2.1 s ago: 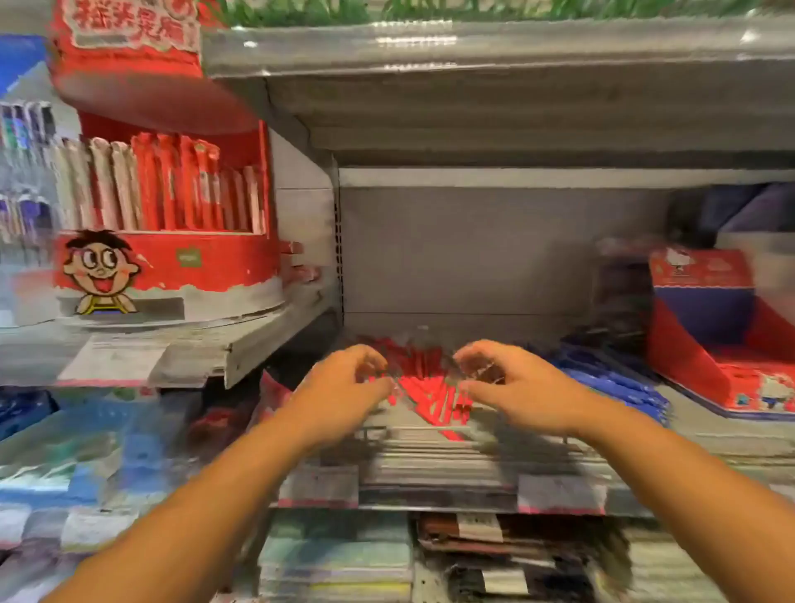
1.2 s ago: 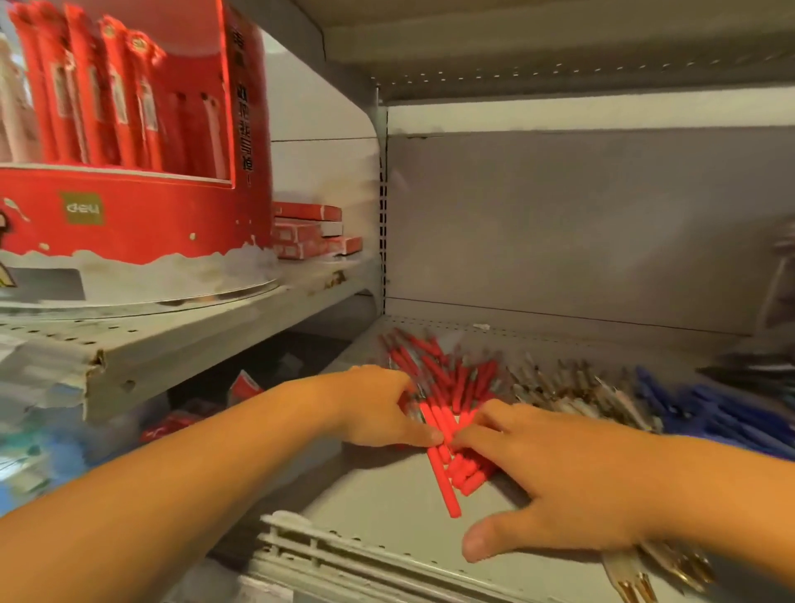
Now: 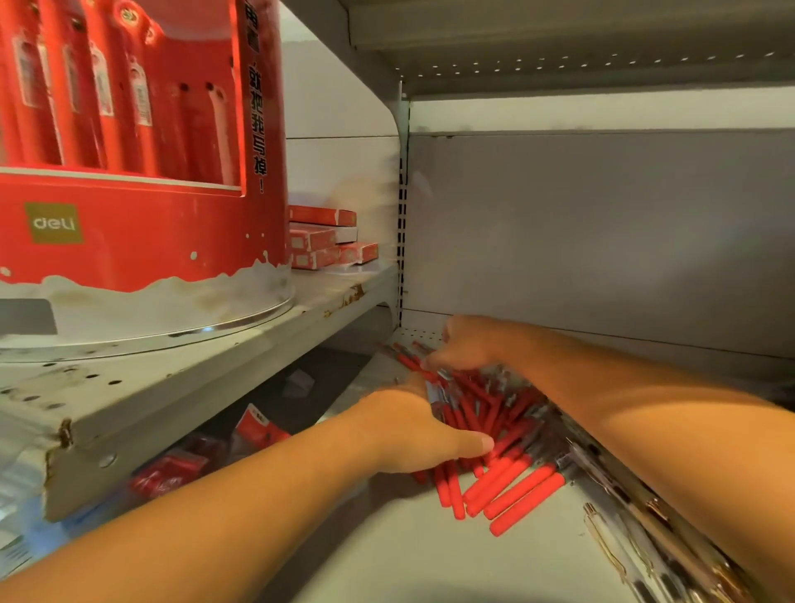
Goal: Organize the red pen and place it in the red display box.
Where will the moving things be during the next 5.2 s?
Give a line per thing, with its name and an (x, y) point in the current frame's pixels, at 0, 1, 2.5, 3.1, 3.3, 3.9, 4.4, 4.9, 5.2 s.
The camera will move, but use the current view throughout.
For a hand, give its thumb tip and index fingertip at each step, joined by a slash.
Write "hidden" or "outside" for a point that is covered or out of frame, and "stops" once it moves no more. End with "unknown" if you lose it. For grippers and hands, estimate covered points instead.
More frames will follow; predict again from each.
bunch of red pens: (482, 448) (483, 450) (474, 458) (486, 453) (492, 450) stops
red pen with clear cap: (420, 368) (481, 340) (490, 380) hidden hidden hidden hidden hidden hidden
left hand: (494, 436)/(468, 432) (481, 412)/(429, 391) (463, 422)/(408, 401) (475, 512)/(464, 439) (508, 507)/(457, 414) (519, 544)/(498, 394) (520, 537)/(493, 400) (523, 537)/(506, 404) (522, 541)/(506, 403)
right hand: (418, 365)/(442, 363) (450, 324)/(457, 337) (460, 386)/(452, 348) (499, 439)/(476, 408) (509, 364)/(491, 367) (459, 370)/(470, 382) (492, 371)/(493, 387) (485, 380)/(476, 369) (520, 392)/(512, 390)

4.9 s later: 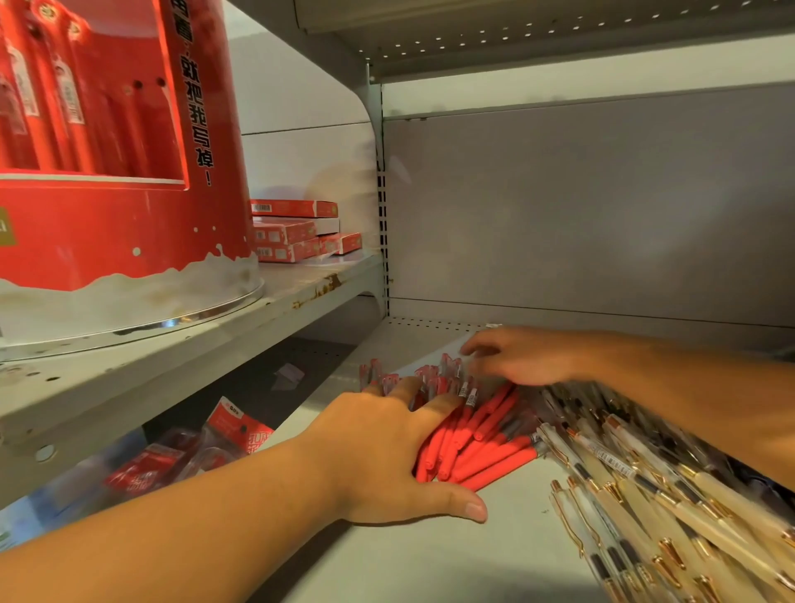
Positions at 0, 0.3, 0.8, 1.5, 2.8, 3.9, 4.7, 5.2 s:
bunch of cream pens with gold tips: (652, 491) (652, 491) (652, 491) (667, 521) (641, 490) stops
left hand: (483, 516)/(475, 385) (482, 520)/(473, 385) (480, 523)/(486, 383) (495, 529)/(501, 406) (479, 511)/(477, 384) (480, 487)/(459, 390) (475, 477)/(456, 381) (488, 479)/(463, 380)
right hand: (461, 363)/(455, 353) (499, 374)/(493, 373) (458, 385)/(455, 368) (555, 415)/(557, 427) (494, 431)/(476, 376) (407, 334)/(408, 384) (355, 331)/(367, 392) (446, 325)/(449, 336)

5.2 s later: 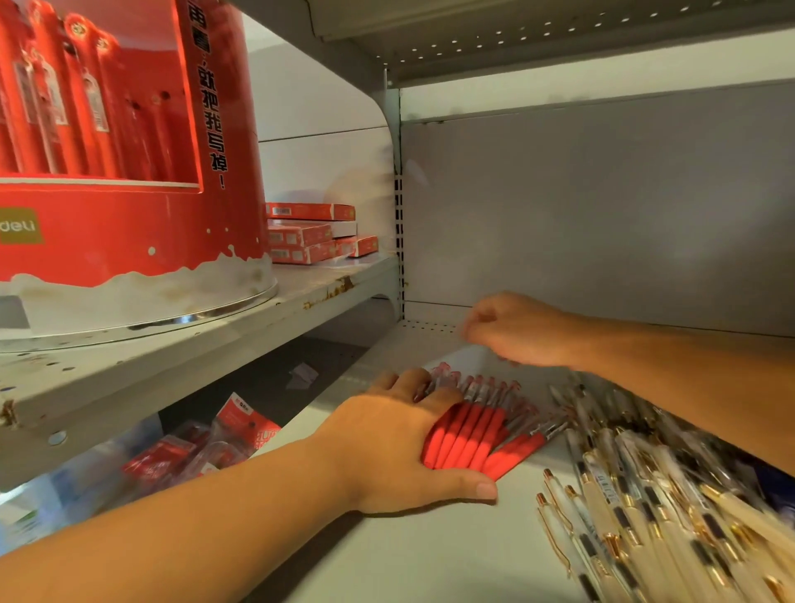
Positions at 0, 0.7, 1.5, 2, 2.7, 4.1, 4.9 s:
bunch of red pens: (468, 433) (455, 429) (444, 431) (433, 423) (426, 422) (437, 423) (411, 424)
bunch of cream pens with gold tips: (652, 504) (652, 504) (652, 504) (652, 504) (652, 504) (652, 504) outside
left hand: (490, 488)/(470, 386) (486, 462)/(465, 391) (376, 403)/(393, 372) (426, 405)/(418, 424) (426, 395)/(403, 359) (459, 490)/(453, 377) (613, 559)/(554, 530)
right hand: (454, 329)/(458, 341) (497, 465)/(494, 436) (500, 423)/(509, 433) (442, 432)/(447, 448) (437, 445)/(421, 449) (465, 334)/(462, 343) (582, 505)/(600, 480)

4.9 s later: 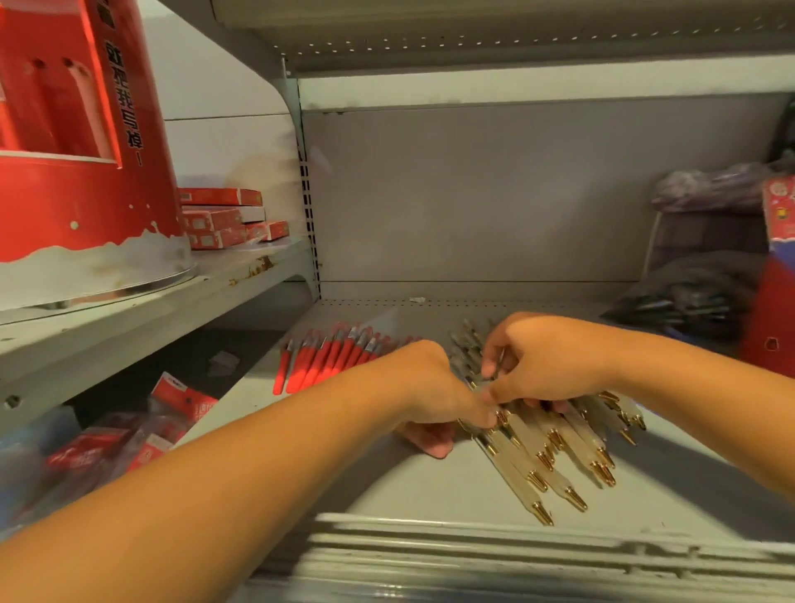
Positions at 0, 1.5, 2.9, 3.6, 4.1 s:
bunch of red pens: (342, 364) (342, 364) (342, 364) (342, 364) (354, 375)
bunch of cream pens with gold tips: (540, 423) (524, 393) (517, 369) (506, 382) (478, 361)
cream pen with gold tip: hidden (421, 394) (401, 390) stops
left hand: (496, 421)/(459, 414) (430, 383)/(423, 368) (470, 351)/(449, 351) (456, 356)/(428, 348) (393, 359)/(384, 351)
right hand: (476, 396)/(486, 378) (469, 413)/(472, 387) (481, 444)/(438, 383) (501, 449)/(438, 390) (454, 443)/(423, 407)

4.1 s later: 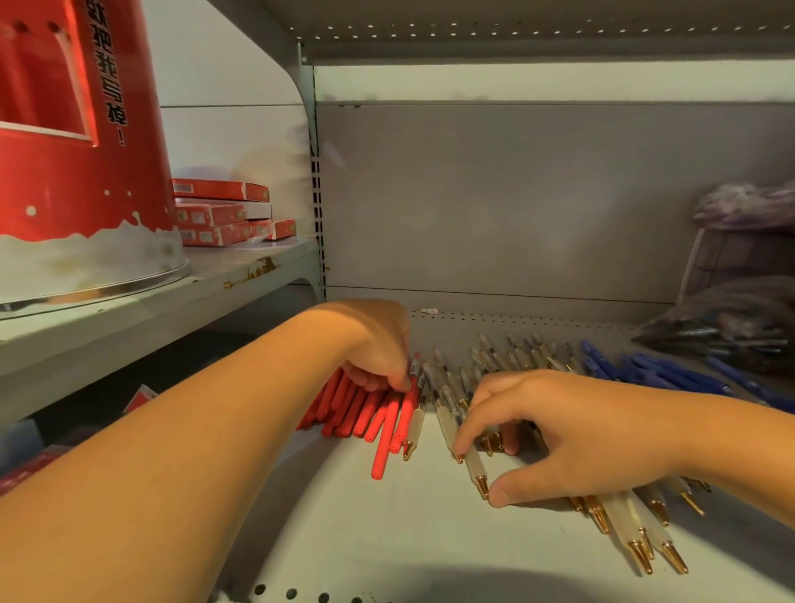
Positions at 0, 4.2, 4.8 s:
bunch of red pens: (360, 404) (345, 373) (345, 373)
left hand: (404, 382)/(393, 371) (447, 389)/(449, 396) (472, 368)/(460, 379)
right hand: (481, 502)/(441, 450) (469, 382)/(480, 388) (479, 387)/(471, 382)

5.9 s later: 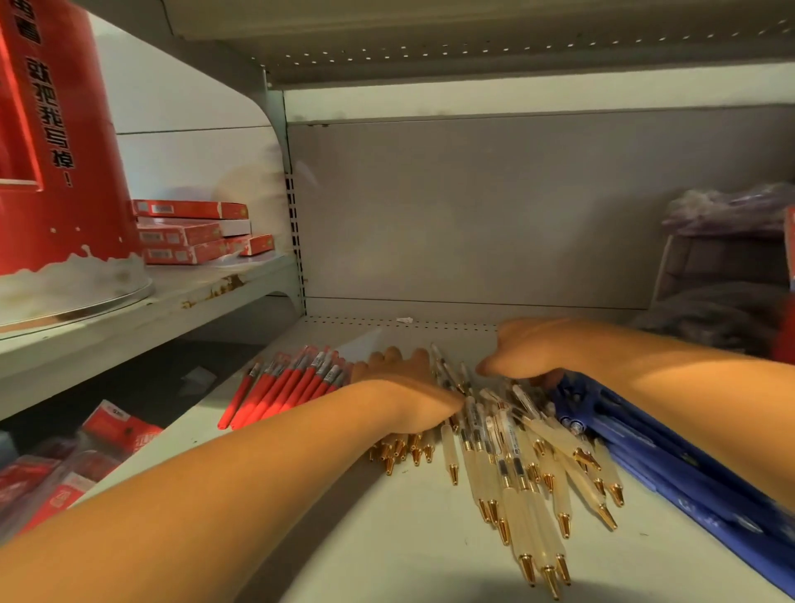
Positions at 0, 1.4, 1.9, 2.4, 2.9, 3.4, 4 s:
bunch of cream pens with gold tips: (503, 448) (499, 449) (494, 452) (494, 452) (488, 452) (502, 453) (484, 450)
small handful of cream pens: hidden (458, 352) (444, 327) (448, 349) (433, 395) hidden hidden
left hand: (463, 397)/(424, 357) (446, 391)/(418, 357) (458, 352)/(461, 360) (422, 379)/(427, 388) (429, 391)/(407, 424) (479, 401)/(454, 349) (442, 400)/(435, 358)
right hand: (476, 369)/(505, 375) (436, 324)/(440, 330) (434, 300)/(426, 304) (492, 285)/(480, 283) (427, 372)/(431, 360) (472, 415)/(498, 389) (475, 433)/(500, 431)

